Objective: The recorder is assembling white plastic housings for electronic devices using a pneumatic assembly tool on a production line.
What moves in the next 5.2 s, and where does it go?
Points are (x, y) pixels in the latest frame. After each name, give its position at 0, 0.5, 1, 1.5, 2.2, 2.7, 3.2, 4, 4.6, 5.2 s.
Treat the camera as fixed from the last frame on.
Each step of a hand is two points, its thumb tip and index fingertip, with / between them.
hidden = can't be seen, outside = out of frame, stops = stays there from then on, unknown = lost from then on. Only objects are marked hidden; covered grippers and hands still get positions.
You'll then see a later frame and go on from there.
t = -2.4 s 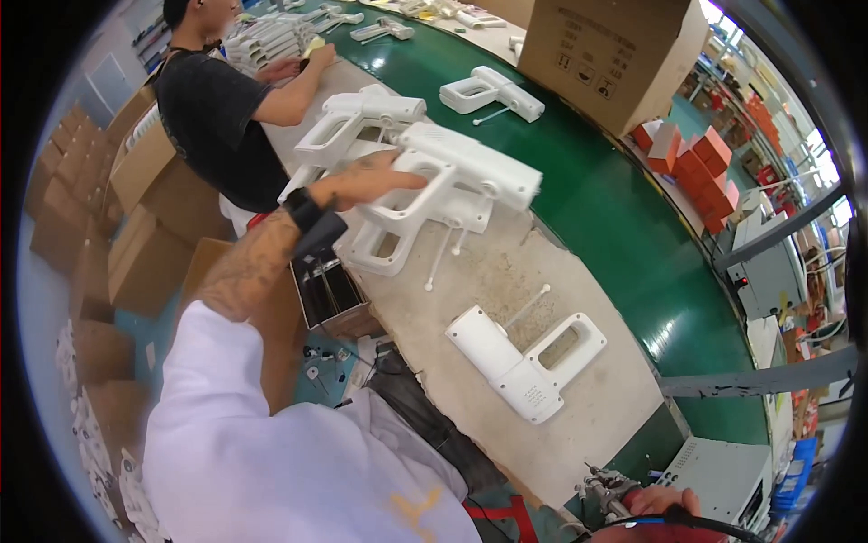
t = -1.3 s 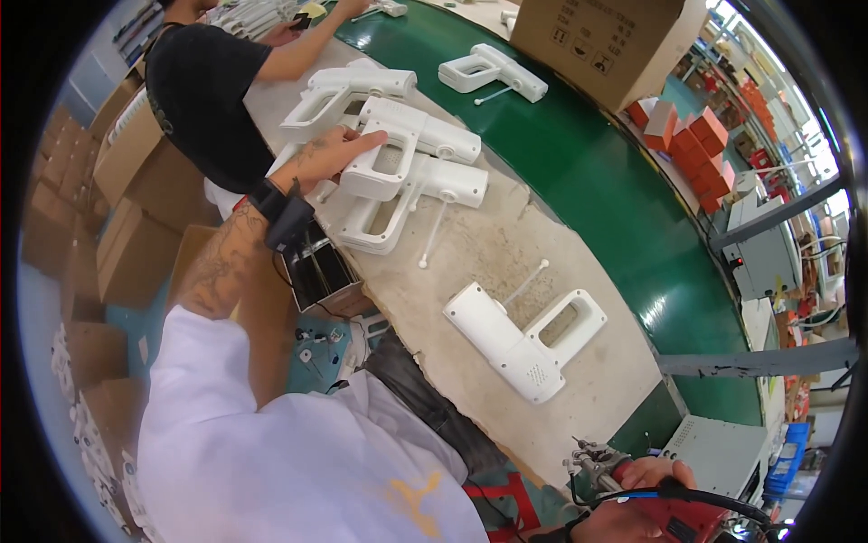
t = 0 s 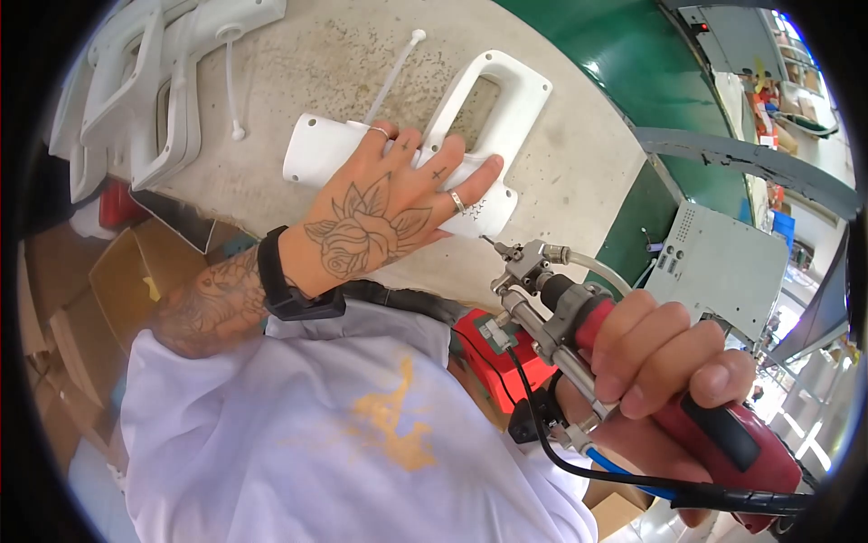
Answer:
red pneumatic screwdriver: (637, 373) (642, 355) (663, 386) (656, 343) (666, 354) (642, 308) (716, 328) (697, 223) (704, 235) (655, 153)
white gun-shaped plastic housing: (427, 163) (423, 163) (422, 203) (423, 202) (419, 202) (416, 203) (419, 235) (420, 229) (428, 235) (420, 236)
left hand: (440, 220)/(493, 162) (439, 213)/(494, 161) (427, 232)/(462, 180) (423, 248)/(461, 185) (428, 234)/(458, 184) (425, 235)/(460, 186) (418, 267)/(453, 226) (417, 269)/(453, 227) (374, 292)/(400, 196) (355, 245)/(383, 198)
right hand: (673, 530)/(716, 384) (668, 514)/(679, 359) outside/(767, 422) (695, 487)/(689, 343) (715, 521)/(782, 373) (702, 474)/(685, 306) (757, 505)/(821, 361) (775, 373)/(749, 204) unknown

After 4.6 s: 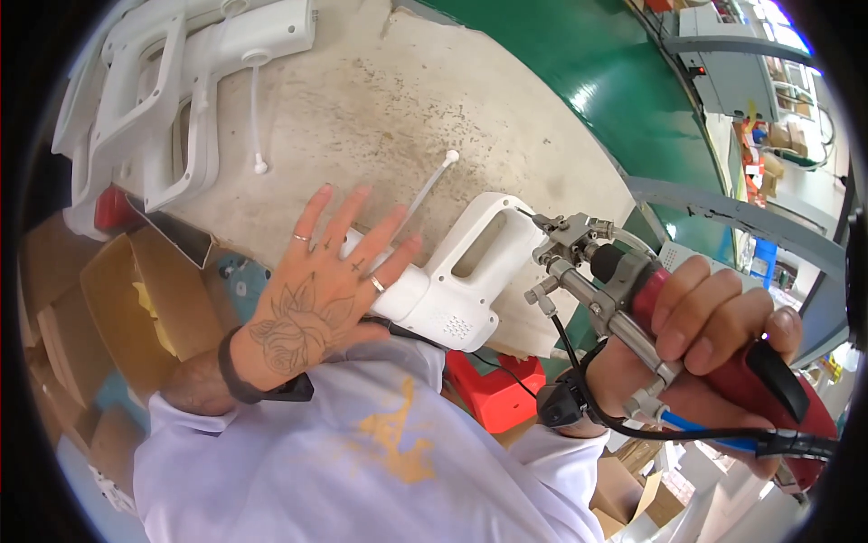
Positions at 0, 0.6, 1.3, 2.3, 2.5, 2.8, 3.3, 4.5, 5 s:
red pneumatic screwdriver: (678, 323) (652, 257) (651, 376) (641, 339) (652, 352) (643, 442) (618, 404) (593, 366) (594, 469)
white gun-shaped plastic housing: (441, 281) (434, 282) (488, 248) (486, 248) (482, 247) (503, 231) (502, 235) (512, 253) (520, 262)
left hand: (387, 329)/(419, 245) (372, 286)/(401, 245) (426, 280)/(453, 221) (427, 280)/(452, 221) (427, 277)/(451, 220) (444, 265)/(467, 206) (446, 266)/(470, 206) (428, 281)/(461, 227) (429, 279)/(472, 234)
right hand: (739, 493)/(793, 317) (761, 395)/(704, 235) (702, 519)/(745, 367) (689, 457)/(683, 326) (707, 472)/(708, 343) outside/(723, 482) (644, 514)/(647, 401) (655, 519)/(645, 354) outside/(710, 539)

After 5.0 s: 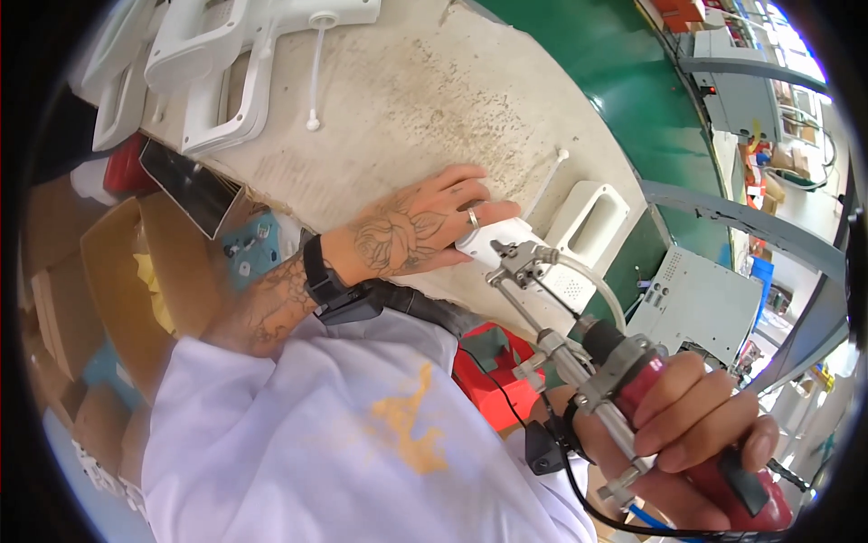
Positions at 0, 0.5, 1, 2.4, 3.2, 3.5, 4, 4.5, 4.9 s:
red pneumatic screwdriver: (651, 400) (610, 366) (641, 403) (686, 427) (657, 422) (657, 404) (655, 372) (666, 405) (668, 382)
white gun-shaped plastic housing: (549, 244) (548, 249) (552, 231) (538, 157) (519, 196) (498, 199) (497, 197) (492, 215) (479, 228)
left hand: (462, 255)/(510, 213) (458, 255)/(514, 211) (464, 242)/(507, 194) (476, 128)/(513, 116) (496, 242)/(562, 228) (488, 248)/(555, 219) (487, 247)/(552, 218) (480, 259)/(547, 223) (468, 272)/(517, 223)
right hand: outside/(766, 443) (652, 507)/(668, 358) (645, 505)/(662, 402) (677, 460)/(678, 381) (663, 516)/(709, 422) unknown

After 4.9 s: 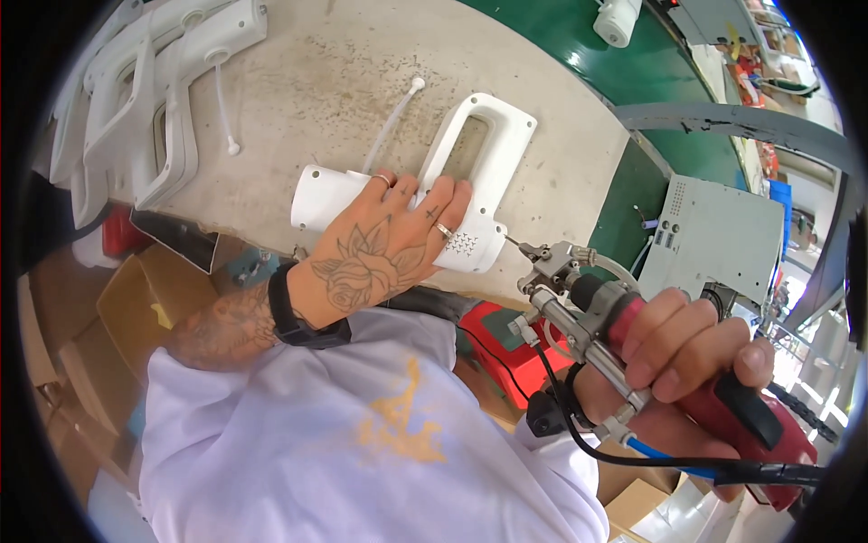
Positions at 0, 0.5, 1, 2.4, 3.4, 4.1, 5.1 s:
red pneumatic screwdriver: (658, 353) (646, 308) (666, 332) (698, 321) (683, 245) (736, 249) (721, 347)
white gun-shaped plastic housing: (423, 201) (421, 201) (424, 204) (407, 246) (409, 247) (406, 245) (417, 242)
left hand: (427, 250)/(461, 185) (428, 249)/(460, 186) (427, 252)/(465, 186) (408, 274)/(439, 234) (408, 280)/(439, 237) (403, 290)/(429, 244) (451, 179)/(473, 138)
right hand: (706, 511)/(757, 362) (686, 439)/(685, 296) (732, 494)/(789, 335) (757, 504)/(815, 334) (762, 424)/(770, 208) (766, 352)/(692, 175) (723, 492)/(803, 292)

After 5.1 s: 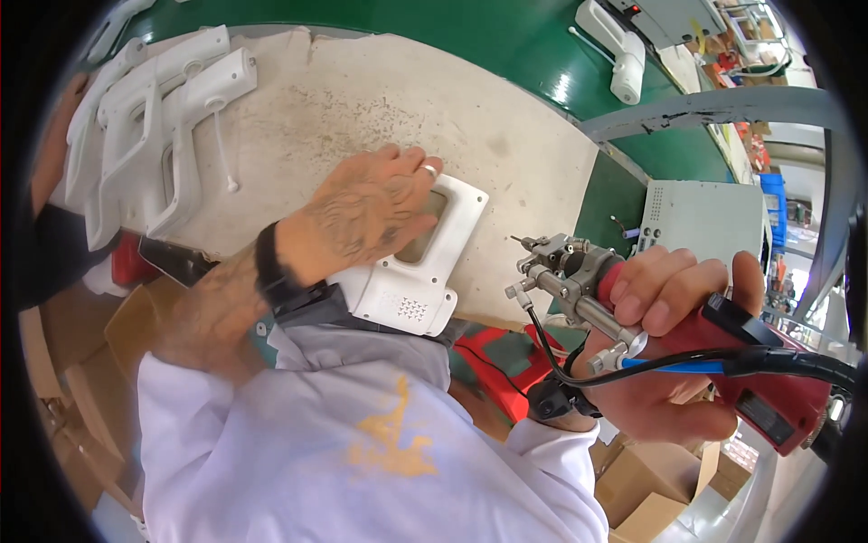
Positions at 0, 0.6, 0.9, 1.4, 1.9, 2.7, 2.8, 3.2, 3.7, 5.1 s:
red pneumatic screwdriver: (671, 319) (667, 349) (665, 354) (638, 396) (588, 386) (560, 395) (556, 396) (579, 413) (573, 395) (654, 398)
white gun-shaped plastic housing: (393, 265) (404, 274) (404, 289) (424, 305) (411, 334) (412, 342) (412, 344) (413, 343) (411, 346) (411, 328)
left hand: (421, 206)/(435, 167) (422, 299)/(445, 221) (451, 326)/(476, 253) (447, 235)/(434, 206) (431, 252)/(427, 236) (447, 264)/(438, 240) (454, 266)/(443, 244) (436, 261)/(430, 244) (444, 269)/(437, 248) (441, 337)/(443, 283)
right hand: (708, 478)/(756, 241) (719, 441)/(751, 299) (708, 447)/(741, 294) (696, 495)/(757, 419) (674, 520)/(723, 446) outside/(598, 420) (555, 539)/(580, 411) outside/(668, 471) (596, 538)/(619, 407) (682, 525)/(736, 380)

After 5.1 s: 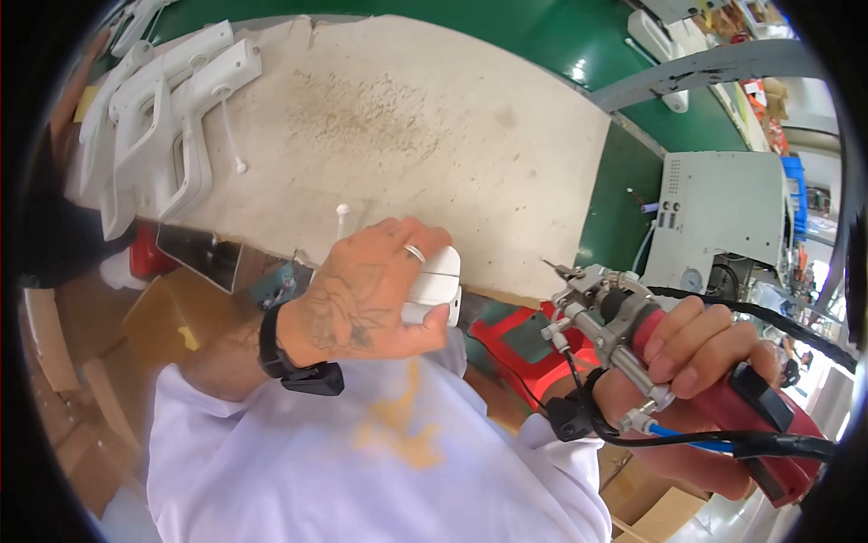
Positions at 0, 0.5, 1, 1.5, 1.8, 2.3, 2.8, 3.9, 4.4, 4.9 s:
red pneumatic screwdriver: (678, 364) (677, 360) (691, 362) (716, 329) (700, 276) (699, 179) (681, 147) (690, 142) (719, 154) (695, 128)
white gun-shaped plastic housing: (414, 296) (399, 302) (425, 196) (410, 211) (396, 211) (392, 216) stops
left hand: (446, 306)/(446, 248) (441, 304)/(424, 265) (504, 215)/(531, 187) (515, 170)/(533, 87) (427, 274)/(450, 201) (414, 254)/(455, 202) (413, 262)/(453, 207) (410, 263)/(454, 207) (408, 255)/(453, 207) (409, 275)/(451, 205)
right hand: (708, 520)/(772, 336) (698, 517)/(765, 343) (737, 509)/(781, 377) (769, 428)/(783, 260) (772, 405)/(734, 248) (833, 361)/(788, 100) (848, 316)/(770, 72) unknown

